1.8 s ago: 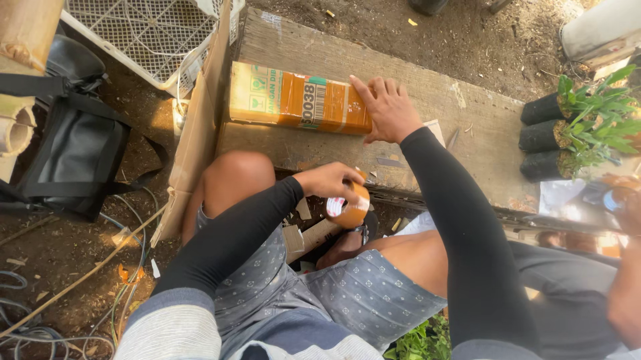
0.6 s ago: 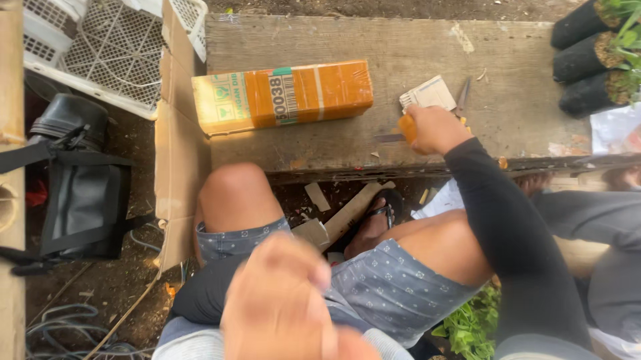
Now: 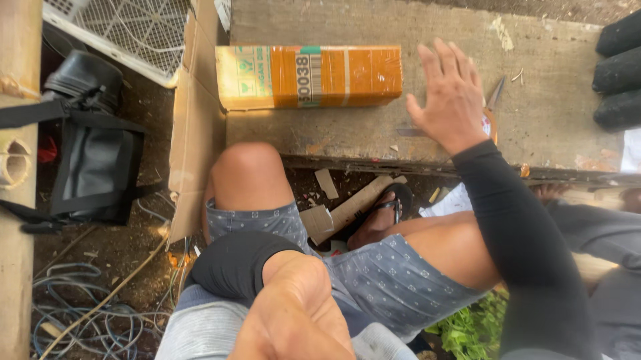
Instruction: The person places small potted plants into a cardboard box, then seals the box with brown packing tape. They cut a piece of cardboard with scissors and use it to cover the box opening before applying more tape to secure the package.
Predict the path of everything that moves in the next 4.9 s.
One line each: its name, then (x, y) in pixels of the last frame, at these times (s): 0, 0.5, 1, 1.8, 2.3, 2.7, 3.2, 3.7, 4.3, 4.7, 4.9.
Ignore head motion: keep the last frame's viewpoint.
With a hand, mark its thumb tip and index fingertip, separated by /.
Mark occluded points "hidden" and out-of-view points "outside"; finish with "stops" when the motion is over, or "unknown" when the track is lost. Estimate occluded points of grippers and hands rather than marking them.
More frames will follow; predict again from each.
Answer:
tall taped cardboard box: (309, 76) (309, 76) (309, 76) (325, 68) (380, 157) (390, 127) (306, 98) (293, 64) (272, 40) stops
brown packing tape roll: (485, 125) (485, 125) (485, 125) (485, 125) (485, 125) (485, 125) (485, 125) (485, 125) (485, 125) (485, 125) (460, 131)
small cardboard cover piece: (462, 93) (462, 93) (462, 93) (462, 93) (462, 93) (462, 93) (462, 93) (463, 76) (383, 123) (337, 121) (345, 124)
left hand: (346, 328)/(338, 344) (363, 320)/(360, 336) (362, 186)/(354, 190) (359, 169)/(348, 156) (351, 162)/(327, 86) (360, 171)/(330, 89) (298, 150)/(214, 35) (326, 110)/(239, 15) (357, 142)/(327, 93) (331, 120)/(328, 125) (338, 124)/(340, 118)
right hand: (408, 96)/(427, 50) (373, 118)/(385, 58) (367, 116)/(392, 42) (374, 126)/(388, 60) (386, 144)/(376, 112) (381, 188)/(393, 78) (362, 155)/(363, 58) (421, 82)/(437, 75) (408, 110)/(397, 101) (506, 79)/(510, 79) (483, 113)/(476, 127)

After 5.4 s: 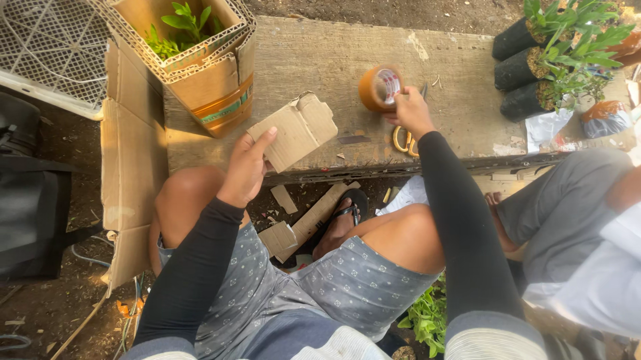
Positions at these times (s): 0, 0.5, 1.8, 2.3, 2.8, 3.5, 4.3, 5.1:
brown packing tape roll: (381, 89) (369, 81) stops
small cardboard cover piece: (290, 133) (307, 124) (285, 105) (294, 112) (296, 113) (292, 120) (298, 138) (301, 149)
orange-handled scissors: (411, 125) (421, 125) (362, 137) (339, 148) (340, 149) (341, 146) (345, 154) (339, 152)
ragged cardboard offcut: hidden hidden hidden (316, 89) (319, 91) (314, 94) (317, 108) hidden
left hand: (272, 132)/(280, 128) (297, 132)/(301, 122) (293, 114)/(300, 106) (303, 125)/(307, 121) (305, 128)/(308, 123) (300, 129)/(303, 125) (288, 134)/(294, 128) (294, 135)/(303, 138)
right hand: (394, 91)/(394, 87) (412, 107)/(415, 117) (373, 143)/(368, 153) (336, 154)/(351, 153) (337, 155)/(355, 154) (343, 163)/(333, 157) (335, 165)/(354, 165) (332, 159)/(346, 175)

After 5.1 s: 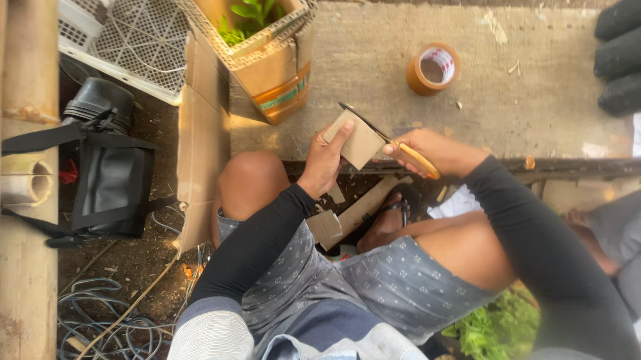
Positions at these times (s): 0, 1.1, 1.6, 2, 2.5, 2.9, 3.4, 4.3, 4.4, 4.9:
tall taped cardboard box: (265, 58) (274, 51) (269, 50) (274, 50) (289, 65) (319, 116) (318, 98) (327, 98) stops
small cardboard cover piece: (354, 139) outside outside outside (285, 40) (319, 112) (316, 89) (330, 76) stops
orange-handled scissors: (394, 144) (401, 116) (398, 119) (400, 121) (401, 120) (412, 135) stops
left hand: (347, 124)/(357, 127) outside (268, 23)/outside (288, 43)/outside (308, 96)/outside (322, 156)/(306, 62) (319, 135)/outside (342, 116)/(322, 46) (335, 110)/(318, 48) (332, 112)/(313, 58)
right hand: (385, 151)/(398, 168) (394, 120)/(411, 137) (390, 123)/(409, 139) (391, 126)/(409, 140) (405, 135)/(415, 117) (378, 127)/(387, 50) (342, 128)/outside (362, 90)/(356, 53) (362, 92)/(354, 56) (362, 93)/(349, 55)

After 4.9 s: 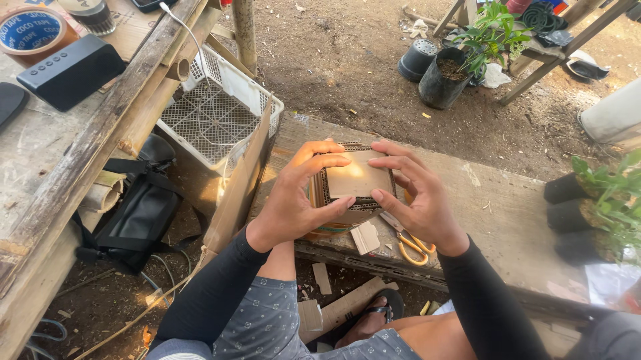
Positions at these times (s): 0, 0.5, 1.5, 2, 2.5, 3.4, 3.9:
brown packing tape roll: (427, 193) (427, 193) (424, 180) (444, 243) (420, 260) (423, 282) (392, 319)
left hand: (350, 201)/(345, 161) (343, 187)/(346, 153) (271, 227)/(256, 218) (404, 302)/(396, 238) (392, 295)/(394, 248) (377, 273)/(377, 269) (328, 248)/(325, 242)
right hand: (374, 193)/(369, 165) (410, 171)/(392, 138) (435, 188)/(442, 170) (459, 215)/(447, 223) (443, 246)/(436, 255) (481, 296)/(437, 290) outside/(424, 335)

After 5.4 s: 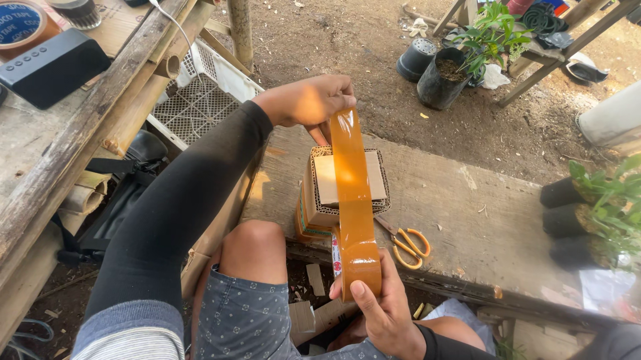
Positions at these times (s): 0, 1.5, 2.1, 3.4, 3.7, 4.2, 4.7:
tall taped cardboard box: (339, 192) (333, 196) (327, 194) (323, 214) (317, 217) (322, 217) (314, 219)
brown packing tape roll: (357, 266) (396, 208) (388, 218) (395, 218) (389, 218) (381, 219) (376, 222)
small cardboard cover piece: (349, 177) (344, 175) (334, 180) (323, 215) (317, 218) (323, 217) (314, 220)
left hand: (352, 99)/(349, 106) (341, 208)/(352, 129) (337, 214)/(362, 150) (300, 196)/(352, 171) (289, 200)/(343, 179) (290, 201)/(345, 178) (332, 207)/(375, 187)
right hand: (358, 279)/(352, 259) (418, 195)/(401, 194) (392, 189)/(395, 208) (389, 208)/(395, 216) (384, 202)/(390, 215) (378, 201)/(381, 213) (372, 204)/(378, 216)

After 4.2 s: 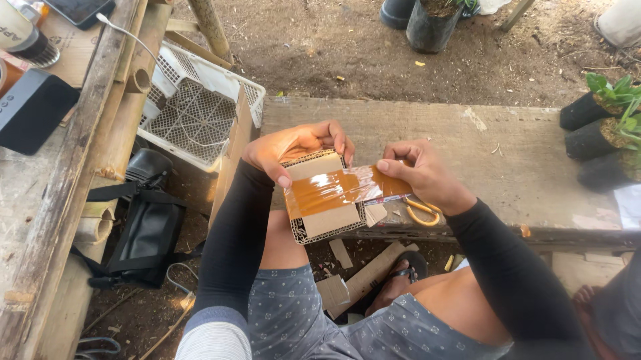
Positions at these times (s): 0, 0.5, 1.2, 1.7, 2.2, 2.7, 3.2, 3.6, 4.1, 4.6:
tall taped cardboard box: (322, 195) (317, 196) (311, 193) (318, 167) (312, 153) (312, 156) (315, 154) (312, 147) stops
brown packing tape roll: (389, 183) (384, 187) (375, 184) (375, 185) (344, 220) (355, 217) (342, 207) (335, 197) (330, 205) (327, 206)
small cardboard cover piece: (324, 195) (315, 200) (312, 190) (310, 135) (320, 134) (327, 133) (318, 123) (306, 106) (297, 104) (297, 104)
left hand: (287, 187)/(339, 151) (328, 183)/(372, 152) (346, 175)/(372, 140) (353, 178)/(369, 145) (335, 169)/(340, 140) (351, 167)/(345, 144) (325, 174)/(354, 146) (305, 166)/(322, 136) (301, 191)/(334, 163) (306, 198)/(331, 163)
right hand: (381, 165)/(387, 177) (375, 169)/(384, 180) (366, 169)/(377, 181) (374, 161)/(376, 175) (351, 192)/(341, 201) (356, 195)/(348, 200) (348, 179)/(338, 182) (345, 222)/(342, 200) (333, 207)/(332, 206) (333, 210)/(333, 203)

